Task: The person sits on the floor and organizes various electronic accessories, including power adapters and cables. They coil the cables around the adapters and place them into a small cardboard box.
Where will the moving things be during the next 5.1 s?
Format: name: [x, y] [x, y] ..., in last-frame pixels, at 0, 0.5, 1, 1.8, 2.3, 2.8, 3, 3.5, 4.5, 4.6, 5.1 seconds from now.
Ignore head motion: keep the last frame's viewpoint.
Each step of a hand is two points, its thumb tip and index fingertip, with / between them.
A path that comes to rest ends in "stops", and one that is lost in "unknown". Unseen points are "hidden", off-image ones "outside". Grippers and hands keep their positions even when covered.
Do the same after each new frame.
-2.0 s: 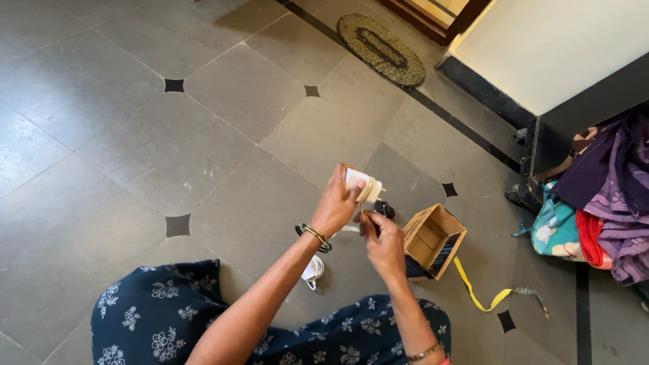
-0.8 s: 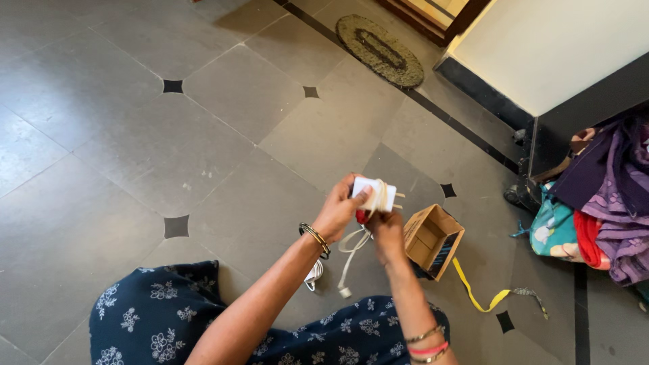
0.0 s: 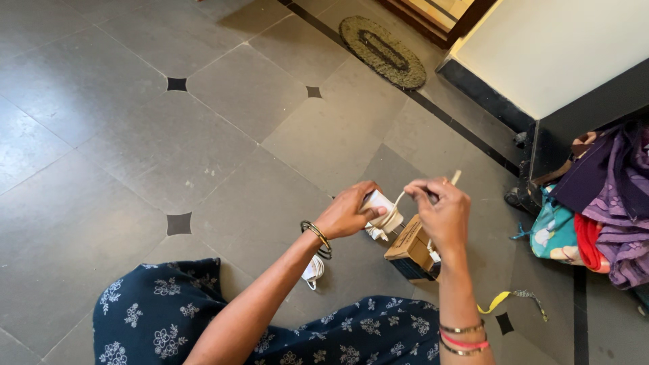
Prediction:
white charger with cream cable: [383, 211] [381, 202] [372, 199] [386, 204] [358, 180] [384, 223] [386, 228] [388, 203] [372, 190] [380, 204] [406, 222]
left hand: [385, 210]/[377, 194] [381, 200]/[375, 191] [376, 200]/[366, 181] [382, 196]/[385, 187] [360, 175]/[348, 172] [386, 219]/[378, 210] [387, 225]/[382, 211] [378, 196]/[384, 192] [368, 184]/[367, 175] [376, 196]/[379, 187] [397, 218]/[407, 213]
right hand: [412, 190]/[412, 184] [376, 214]/[373, 207] [387, 225]/[387, 223] [389, 214]/[384, 210] [369, 242]/[364, 244] [406, 213]/[405, 208] [405, 212]/[403, 209] [391, 220]/[389, 208] [392, 232]/[385, 220] [399, 225]/[392, 218] [434, 183]/[422, 185]

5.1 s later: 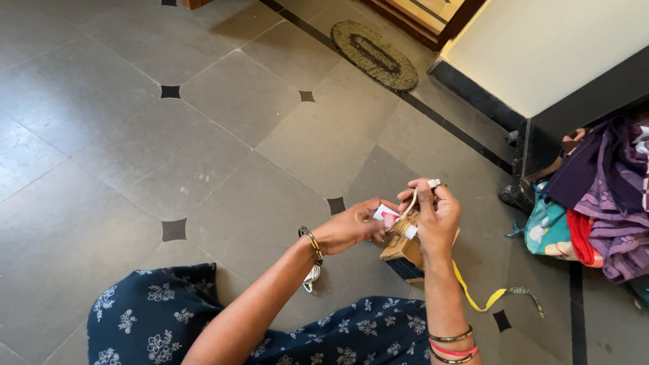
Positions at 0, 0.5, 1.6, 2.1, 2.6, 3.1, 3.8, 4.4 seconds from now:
white charger with cream cable: [396, 221] [388, 217] [385, 238] [379, 241] [368, 217] [343, 208] [347, 209] [352, 207]
white charger with thin white cable: [312, 275] [312, 275] [312, 275] [312, 275] [312, 275] [312, 275] [308, 274] [342, 228]
left hand: [388, 218]/[398, 212] [393, 230]/[388, 211] [383, 251]/[391, 234] [378, 240]/[390, 232] [372, 222]/[363, 204] [344, 224]/[340, 211] [324, 278]/[308, 256] [336, 217]/[339, 227]
right hand: [422, 182]/[411, 184] [431, 185]/[441, 165] [401, 226]/[399, 218] [396, 222]/[407, 208] [385, 207]/[388, 188] [340, 211]/[349, 188] [345, 213]/[353, 195] [356, 242]/[359, 218]

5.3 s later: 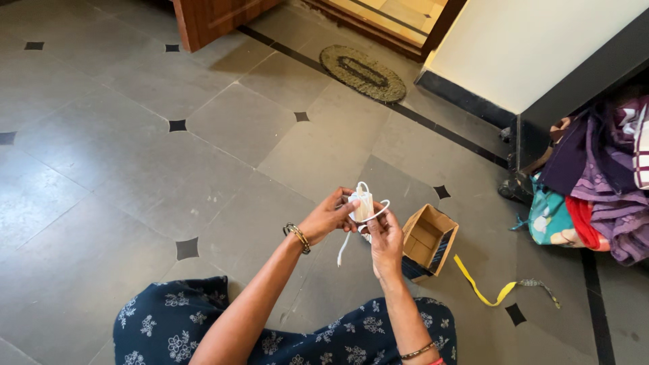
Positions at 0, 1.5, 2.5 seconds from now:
white charger with thin white cable: [362, 206] [334, 206] [344, 212]
left hand: [356, 203]/[358, 196] [337, 207]/[341, 188] [346, 209]/[351, 196]
right hand: [370, 216]/[370, 204] [361, 242]/[361, 241] [326, 236]/[351, 200]

